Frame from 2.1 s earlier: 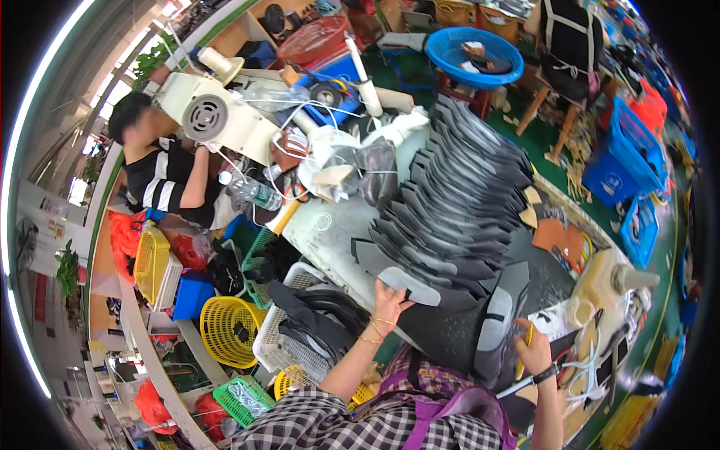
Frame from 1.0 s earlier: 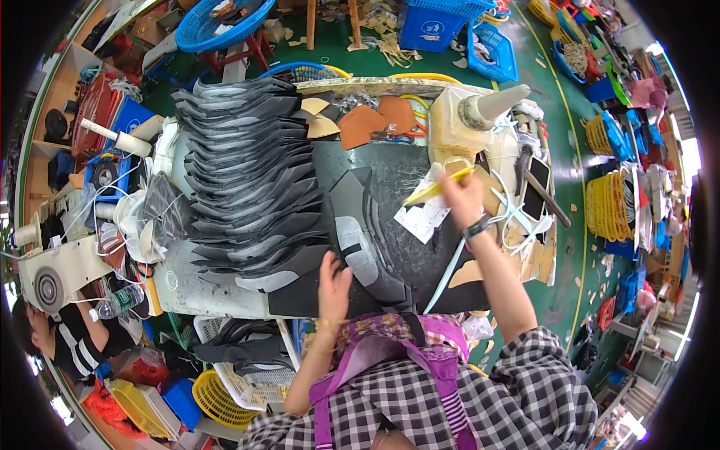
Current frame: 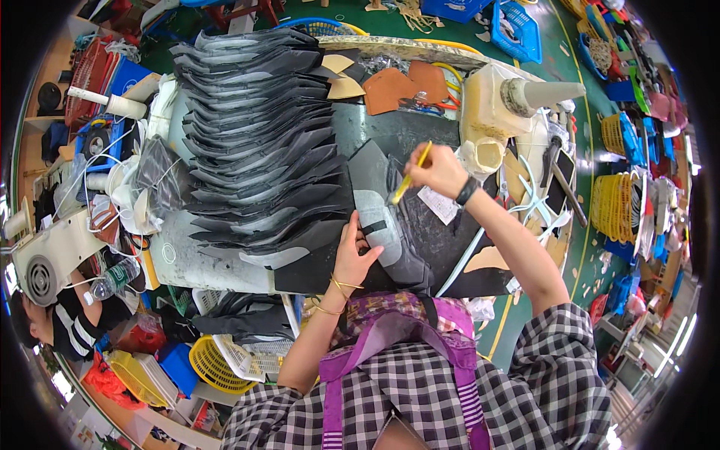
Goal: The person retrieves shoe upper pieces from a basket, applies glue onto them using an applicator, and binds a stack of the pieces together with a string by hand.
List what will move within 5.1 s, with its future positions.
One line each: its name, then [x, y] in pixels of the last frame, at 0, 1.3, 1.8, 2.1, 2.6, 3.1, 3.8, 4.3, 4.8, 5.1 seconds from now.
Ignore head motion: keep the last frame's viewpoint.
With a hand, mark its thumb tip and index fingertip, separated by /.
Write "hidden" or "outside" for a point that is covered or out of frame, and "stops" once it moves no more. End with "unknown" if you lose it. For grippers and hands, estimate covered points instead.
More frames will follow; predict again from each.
yellow glue brush: [411, 173] [438, 233] [433, 242] [462, 219] [503, 149] [403, 164] [419, 227] [434, 268] [433, 260] [415, 236]
grey shoe upper piece: [380, 225] [390, 235] [280, 278] [282, 247] [286, 260] stops
grey shoe upper piece: hidden hidden [387, 230] [387, 230] [387, 230] [387, 230] [387, 230] [387, 230] [389, 231] [372, 256]
left hand: [380, 249]/[355, 210] [383, 250]/[372, 204] [278, 290]/[255, 279] [270, 266]/[246, 260] [355, 252]/[340, 235] [383, 247]/[363, 222] [377, 253]/[361, 222] [370, 225]/[353, 195] [383, 240]/[384, 211] [379, 293]/[378, 273]
right hand: [408, 182]/[412, 182] [425, 231]/[413, 219] [418, 241]/[399, 224] [447, 213]/[437, 193] [486, 146]/[496, 149] [391, 157]/[405, 155] [415, 211]/[419, 213] [435, 267]/[436, 261] [426, 262]/[422, 251] [423, 247]/[401, 234]

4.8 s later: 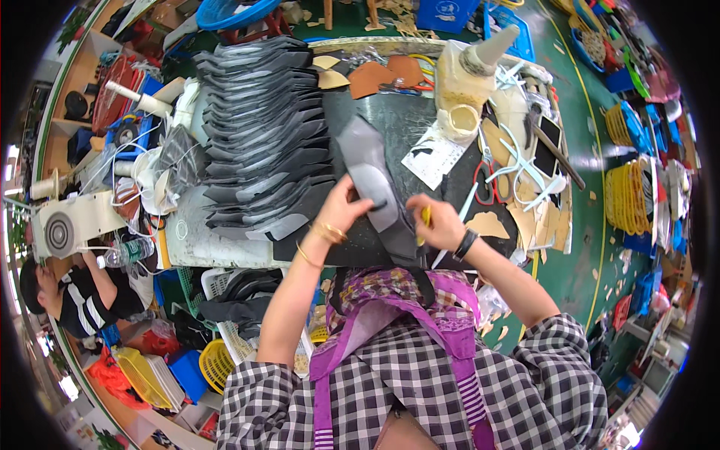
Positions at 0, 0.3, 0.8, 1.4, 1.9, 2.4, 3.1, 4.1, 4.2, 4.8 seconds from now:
yellow glue brush: [423, 223] [406, 203] [424, 201] [462, 148] [459, 149] [498, 110] [405, 149] [417, 198] [424, 230] [428, 233]
grey shoe upper piece: [377, 193] [362, 217] [283, 237] [292, 240] [289, 239] stops
left hand: [372, 203]/[372, 178] [372, 258]/[370, 238] [278, 250]/[254, 245] [303, 244]/[307, 234] [308, 240]/[310, 232] [318, 237]/[332, 238] [386, 234]/[369, 203] [379, 229]/[364, 203] [377, 225]/[363, 198] [379, 210]/[378, 188]
right hand: [416, 225]/[411, 214] [414, 212]/[393, 203] [413, 200]/[398, 187] [456, 149]/[464, 145] [451, 148]/[461, 145] [479, 108]/[496, 117] [402, 152]/[402, 146] [418, 205]/[420, 201] [426, 234]/[427, 224] [422, 237]/[417, 227]

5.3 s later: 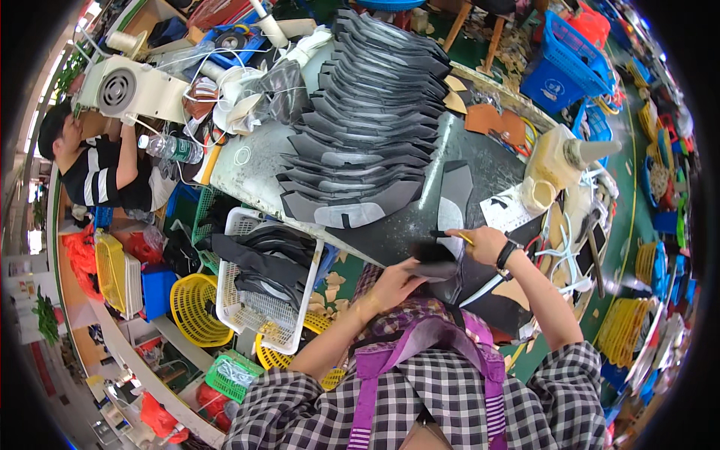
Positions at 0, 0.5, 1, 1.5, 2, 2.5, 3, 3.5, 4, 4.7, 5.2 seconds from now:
yellow glue brush: [464, 237] [476, 238] [562, 191] [492, 190] [475, 215] [489, 232] [483, 290] [543, 230] [536, 209] stops
grey shoe upper piece: [434, 263] [352, 227] [360, 223] [360, 223] [360, 223] [360, 223] [360, 223] [360, 223] hidden hidden hidden
grey shoe upper piece: [452, 218] [452, 218] [452, 218] [452, 218] [452, 218] [452, 218] [452, 218] [452, 252] [358, 236] [364, 228] [382, 231]
brown leather piece: [483, 119] [483, 119] [483, 119] [483, 119] [483, 119] [483, 119] [483, 119] [483, 119] [483, 119] [483, 119] [496, 129]
left hand: [416, 283]/[421, 273] [341, 236]/[329, 224] [358, 256]/[350, 244] [432, 264]/[432, 233] [430, 264]/[429, 233] [431, 259]/[431, 229] [428, 206]/[430, 204] [440, 261]/[430, 237] [349, 243]/[326, 233] [342, 245]/[335, 238] [276, 183]/[273, 178]
right hand: [471, 248]/[451, 234] [473, 243]/[473, 231] [556, 184]/[559, 198] [486, 194]/[486, 188] [467, 208]/[472, 213] [484, 232]/[483, 231] [472, 287]/[474, 281] [531, 230]/[538, 226] [544, 221]/[542, 195] [536, 239]/[535, 241] [511, 150]/[508, 144]

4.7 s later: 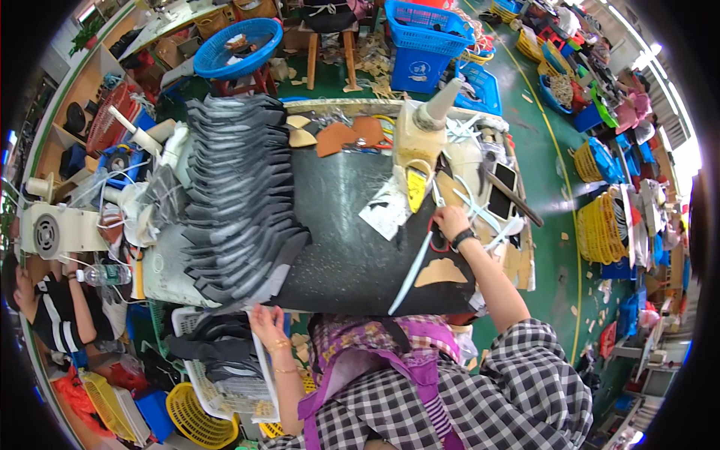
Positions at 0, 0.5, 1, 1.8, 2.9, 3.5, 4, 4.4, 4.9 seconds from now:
grey shoe upper piece: [268, 287] [286, 286] stops
white string: hidden hidden [127, 178] [140, 294] [167, 239] [189, 212] [189, 210] [172, 208] [169, 277]
brown leather piece: [334, 138] [353, 143] [368, 142] [355, 134] [359, 138] stops
left hand: [264, 309]/[258, 306] [185, 279]/[182, 276] [150, 153]/[154, 163] [145, 384]/[148, 387] [139, 164]/[142, 166] [148, 161]/[150, 163] [149, 166]/[151, 169] [139, 161]/[140, 162] [83, 385]/[79, 371]
right hand: [436, 216]/[437, 218] [375, 152]/[370, 149] [389, 159]/[388, 141] [354, 133]/[352, 124] [210, 232]/[217, 240] [205, 211]/[211, 220] [200, 212]/[212, 219] [199, 216]/[214, 223] [216, 211]/[234, 212]

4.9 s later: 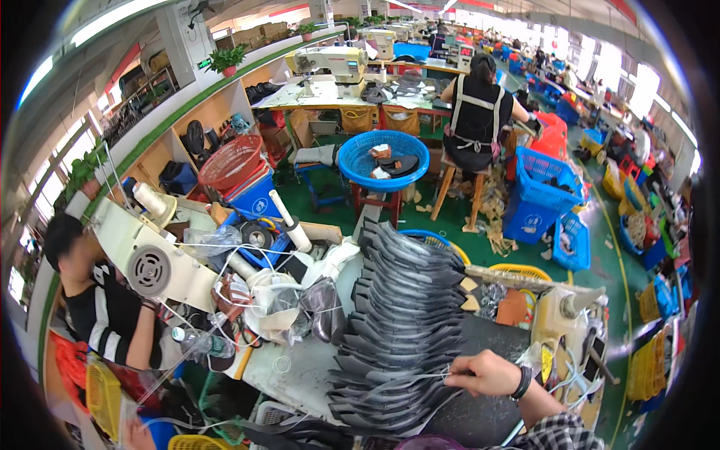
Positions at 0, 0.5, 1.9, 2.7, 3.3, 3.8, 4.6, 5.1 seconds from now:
white string: [338, 405] [370, 391] [395, 439] [407, 427] [406, 423] [368, 429] [371, 430] [400, 414]
left hand: [123, 410]/[124, 395] [66, 248]/[74, 236] outside/[359, 449] [382, 446]/[379, 444] [368, 438]/[363, 436] [363, 428]/[355, 431] [367, 433]/[364, 432] [374, 427]/[369, 427]
right hand: [447, 381]/[452, 380] [428, 387]/[424, 377] [437, 427]/[438, 423] [441, 406]/[443, 406] [434, 384]/[439, 381] [378, 429]/[378, 425] [373, 431]/[377, 423] [429, 394]/[434, 384]

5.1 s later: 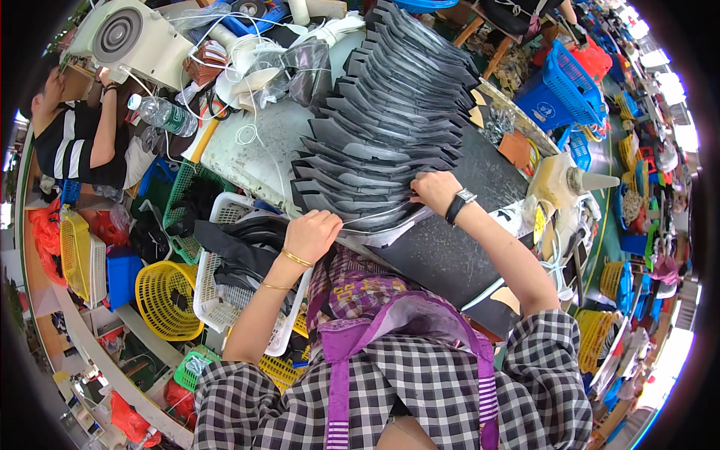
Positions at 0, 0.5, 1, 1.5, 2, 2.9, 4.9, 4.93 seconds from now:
white string: [375, 215] [336, 206] [331, 200] [369, 204] [337, 198] [317, 183] [334, 181] [334, 180]
left hand: [341, 225]/[335, 225] [330, 199]/[318, 199] [326, 198]/[321, 197] [325, 216]/[321, 212] [323, 198]/[316, 199] [314, 189]/[309, 189] [331, 180]/[319, 179] [330, 179]/[319, 178]
right hand: [412, 201]/[420, 190] [349, 207]/[353, 182] [340, 199]/[345, 189] [418, 194]/[426, 192] [376, 199]/[361, 193] [328, 185]/[330, 179] [355, 185]/[367, 169] [347, 185]/[357, 166]

